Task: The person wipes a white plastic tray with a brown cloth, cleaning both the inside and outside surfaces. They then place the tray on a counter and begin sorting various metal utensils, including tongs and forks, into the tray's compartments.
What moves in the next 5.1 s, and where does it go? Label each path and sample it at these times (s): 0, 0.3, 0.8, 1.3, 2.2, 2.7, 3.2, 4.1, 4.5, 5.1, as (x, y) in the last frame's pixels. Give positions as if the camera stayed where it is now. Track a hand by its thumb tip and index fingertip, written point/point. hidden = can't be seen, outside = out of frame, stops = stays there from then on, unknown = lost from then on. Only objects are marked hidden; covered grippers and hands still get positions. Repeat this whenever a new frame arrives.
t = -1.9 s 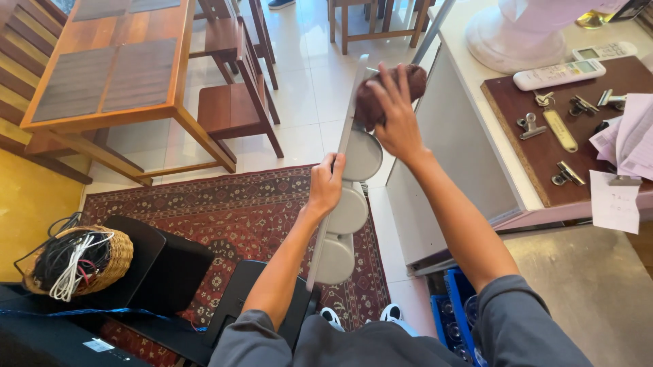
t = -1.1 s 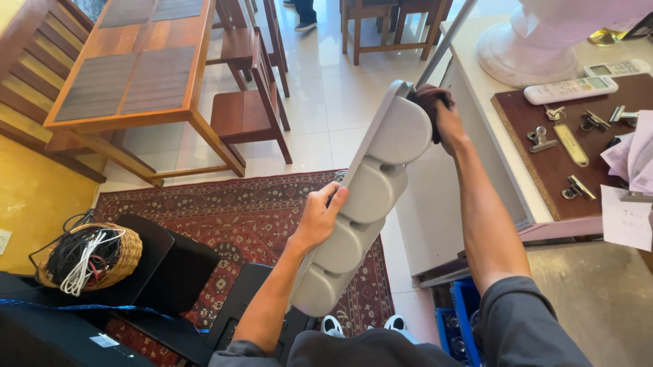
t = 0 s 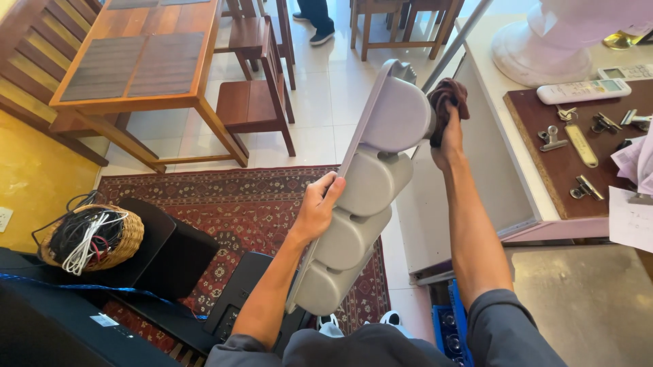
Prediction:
white plastic cutlery tray: (359, 189) (362, 179) (360, 165) (403, 174) (356, 162) (359, 150) (324, 146) (352, 138) (452, 128) (643, 179)
brown cloth: (447, 104) (437, 113) (395, 178) (447, 156) (393, 188) (430, 166) (407, 182) (384, 238) (519, 277) outside
left hand: (341, 179)/(342, 191) (342, 171)/(341, 187) (336, 160)/(340, 173) (376, 185)/(373, 193) (338, 155)/(342, 166) (297, 137)/(318, 130) (273, 139)/(295, 133) (348, 156)/(356, 164) (487, 176)/(479, 167) outside
right hand: (450, 101)/(435, 97) (434, 113)/(434, 105) (393, 179)/(397, 144) (441, 139)/(423, 137) (389, 200)/(380, 175) (414, 170)/(409, 156) (397, 184)/(396, 174) (384, 264)/(397, 215) (497, 268)/(539, 245) outside

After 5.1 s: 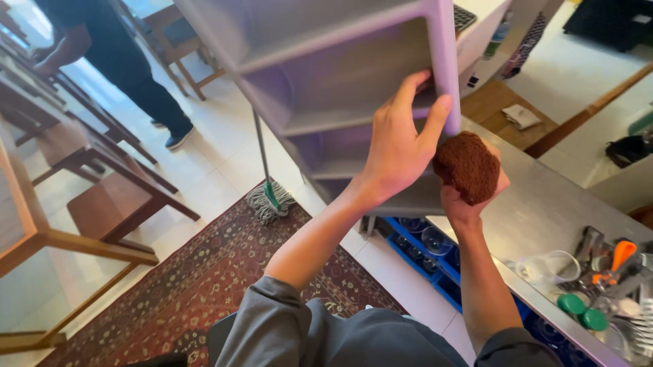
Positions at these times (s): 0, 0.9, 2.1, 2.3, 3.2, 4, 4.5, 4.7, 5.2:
white plastic cutlery tray: (337, 92) (486, 125) (546, 172) (540, 175) (521, 185) (494, 188) (480, 198) (473, 201) (459, 199)
brown cloth: (467, 166) (531, 200) (584, 241) (646, 254) (577, 350) (587, 340) (596, 331) stops
left hand: (448, 100)/(432, 74) (403, 118)/(394, 102) (478, 111)/(481, 99) (478, 113)/(481, 101) (487, 127)/(492, 116) (479, 137)/(487, 128) (474, 148)/(484, 139) (468, 153)/(475, 147) (464, 164)/(477, 147)
right hand: (442, 173)/(466, 142) (495, 191)/(528, 193) (563, 237)/(591, 248) (609, 259)/(641, 265) (549, 357)/outside (596, 257)/(628, 256) (560, 269)/(595, 273) (546, 269)/(570, 279) (531, 266)/(552, 277)

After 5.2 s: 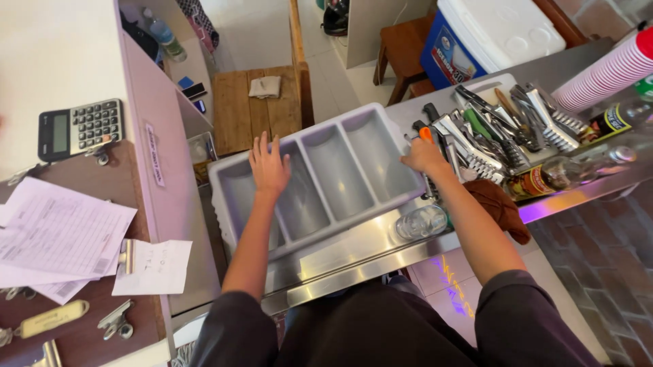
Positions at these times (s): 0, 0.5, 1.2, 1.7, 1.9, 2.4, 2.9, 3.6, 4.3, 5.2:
long toothed metal tongs: (467, 150) (467, 150) (467, 150) (467, 150) (467, 150) (467, 150) (467, 150) (499, 116) (480, 117) (541, 100)
short toothed metal tongs: hidden hidden hidden hidden hidden hidden (479, 117) (479, 117) (474, 120) (496, 135)
left hand: (287, 158)/(276, 137) (335, 210)/(324, 186) (335, 220)/(329, 194) (365, 191)/(358, 171) (378, 191)/(374, 175) (380, 169)/(378, 158) (414, 137)/(411, 123) (437, 120)/(436, 110) (421, 120)/(417, 110) (434, 103)/(435, 89)
right hand: (399, 160)/(413, 149) (325, 206)/(325, 184) (333, 219)/(338, 198) (460, 142)/(462, 137) (453, 139)/(456, 130) (436, 142)/(435, 141) (441, 139)/(441, 139) (436, 154)/(442, 139) (443, 151)/(446, 142) (479, 131)/(472, 131)

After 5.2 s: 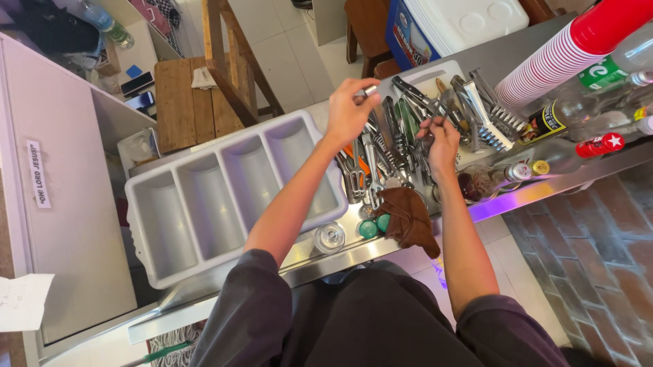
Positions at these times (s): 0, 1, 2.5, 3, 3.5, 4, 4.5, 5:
long toothed metal tongs: (380, 127) (371, 101) (209, 203) (195, 205) (192, 204) (193, 209) (197, 182) (242, 151)
short toothed metal tongs: (426, 138) (395, 114) (291, 157) (287, 167) (298, 172) (299, 165) (300, 175) (262, 191)
left hand: (375, 96)/(375, 80) (366, 68)/(360, 57) (170, 184)/(175, 181) (172, 187)/(178, 185) (174, 186)/(181, 184) (177, 193)/(185, 190) (192, 181)/(198, 184) (268, 164)/(283, 167)
right hand: (435, 123)/(427, 124) (378, 123)/(387, 118) (308, 137)/(312, 116) (315, 154)/(315, 142) (325, 183)/(338, 169) (320, 187)/(328, 178) (315, 187)/(329, 178) (288, 157)/(291, 137)

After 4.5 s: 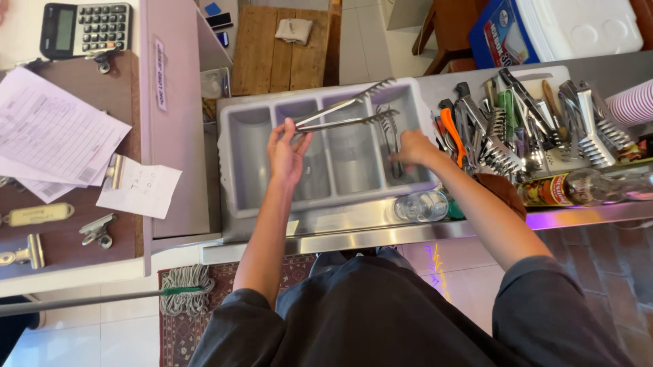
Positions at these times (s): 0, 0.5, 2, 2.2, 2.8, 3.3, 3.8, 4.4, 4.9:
long toothed metal tongs: (342, 112) (424, 86) (352, 149) (344, 142) (338, 143) (383, 110) (383, 121) (383, 131) (383, 127)
small metal ring: hidden hidden (312, 172) (306, 171) (302, 161) (334, 152) (341, 154) (338, 150) (338, 144)
left hand: (288, 121)/(289, 126) (364, 124)/(376, 131) (324, 165)/(322, 160) (318, 164)/(316, 159) (315, 157)/(314, 152) (347, 150)/(346, 145) (355, 153)/(354, 147) (350, 149)/(350, 144) (352, 143)/(350, 139)
right hand: (392, 160)/(406, 156) (400, 118)/(400, 102) (344, 164)/(362, 160) (339, 160)/(356, 152) (336, 161)/(354, 144) (380, 150)/(407, 128) (377, 156)/(398, 137) (374, 156)/(390, 140) (418, 121)/(428, 125)

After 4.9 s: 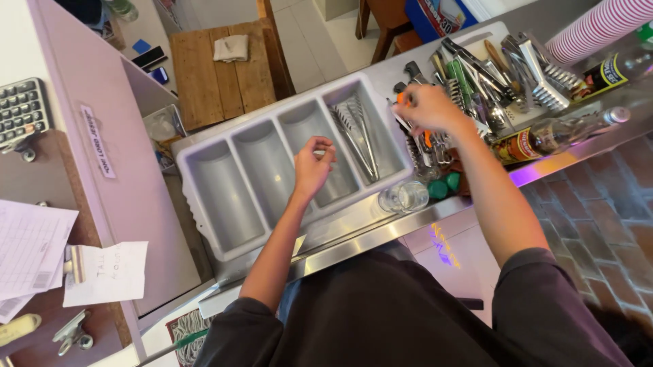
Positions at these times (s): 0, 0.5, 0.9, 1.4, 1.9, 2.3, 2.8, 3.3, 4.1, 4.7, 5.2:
toothed metal serving tongs: (450, 86) (450, 86) (450, 86) (467, 104) (470, 102) (497, 91) (510, 99) (532, 83) (505, 104) (529, 80) (602, 44)
small metal ring: (319, 152) (327, 142) (373, 107) hidden hidden hidden hidden hidden hidden hidden hidden
left hand: (333, 147)/(330, 143) (342, 136)/(340, 133) (385, 105)/(382, 99) (416, 113)/(432, 107) (421, 109)/(434, 107) (413, 93)/(443, 67) (428, 108)/(441, 95) (451, 100)/(461, 90) (454, 121)/(468, 105) (461, 103)/(465, 92) (487, 77)/(497, 54)
right hand: (394, 108)/(405, 109) (448, 132)/(460, 112) (442, 132)/(450, 116) (437, 130)/(440, 125) (439, 114)/(439, 111) (457, 113)/(454, 114) (464, 124)/(457, 126) (452, 131)/(462, 99) (438, 126)/(441, 120) (445, 122)/(454, 104) (484, 89)/(488, 77)

